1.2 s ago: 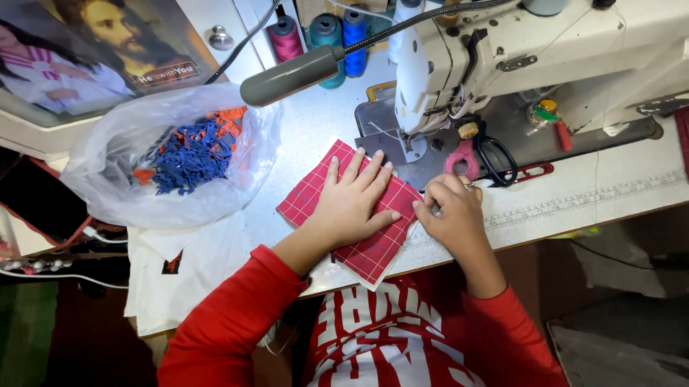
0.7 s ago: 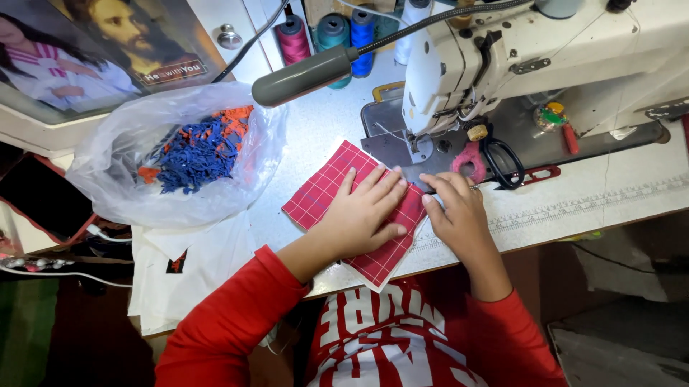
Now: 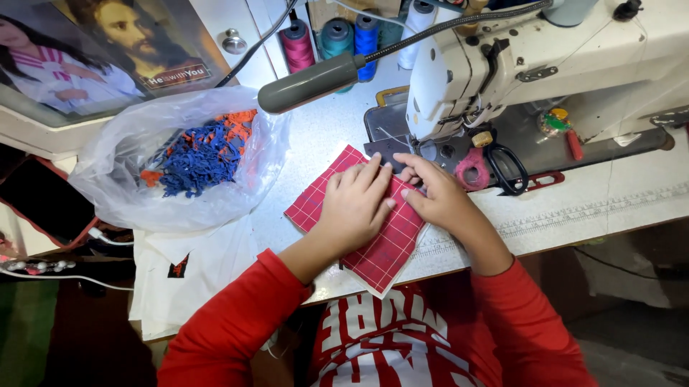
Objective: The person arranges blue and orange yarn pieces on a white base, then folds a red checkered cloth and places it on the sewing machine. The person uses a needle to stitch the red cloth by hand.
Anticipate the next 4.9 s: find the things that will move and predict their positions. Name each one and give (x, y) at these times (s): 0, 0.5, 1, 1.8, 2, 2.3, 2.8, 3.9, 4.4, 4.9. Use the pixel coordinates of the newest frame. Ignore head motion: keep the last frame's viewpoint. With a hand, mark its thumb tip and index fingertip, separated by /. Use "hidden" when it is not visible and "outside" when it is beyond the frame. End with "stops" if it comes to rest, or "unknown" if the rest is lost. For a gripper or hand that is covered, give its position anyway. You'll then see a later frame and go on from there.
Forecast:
white base cloth: (380, 295) (380, 295) (402, 184) (386, 186) (384, 187) (386, 181) (386, 178) (412, 237) (373, 291) (373, 293)
left hand: (394, 202)/(390, 166) (372, 189)/(376, 189) (359, 198)/(364, 197) (362, 201)/(371, 191) (363, 200)/(374, 187) (368, 196)/(377, 182) (377, 191)/(380, 168) (401, 227)/(402, 187) (353, 179)/(358, 157) (330, 180)/(326, 176)
right hand: (405, 194)/(398, 159) (408, 231)/(391, 214) (409, 185)/(403, 176) (394, 180)/(391, 177) (391, 183)/(386, 184) (403, 181)/(390, 182) (393, 190)/(386, 188) (428, 209)/(422, 200) (356, 262)/(373, 206) (359, 263)/(371, 207)

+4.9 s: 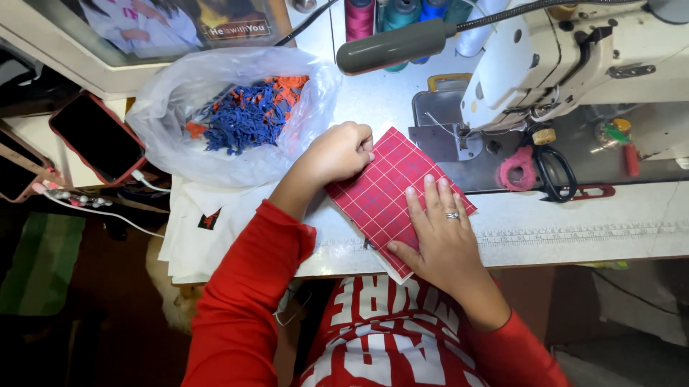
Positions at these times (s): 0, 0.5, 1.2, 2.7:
red checkered cloth: (396, 198) (397, 193) (396, 196) (401, 176)
white base cloth: (396, 276) (397, 276) (396, 276) (462, 167)
left hand: (370, 158)/(366, 153) (369, 156)/(370, 139) (362, 152)/(374, 139) (406, 187)/(414, 164)
right hand: (388, 245)/(409, 191) (388, 244)/(408, 191) (388, 243)/(408, 190) (408, 241)/(401, 194)

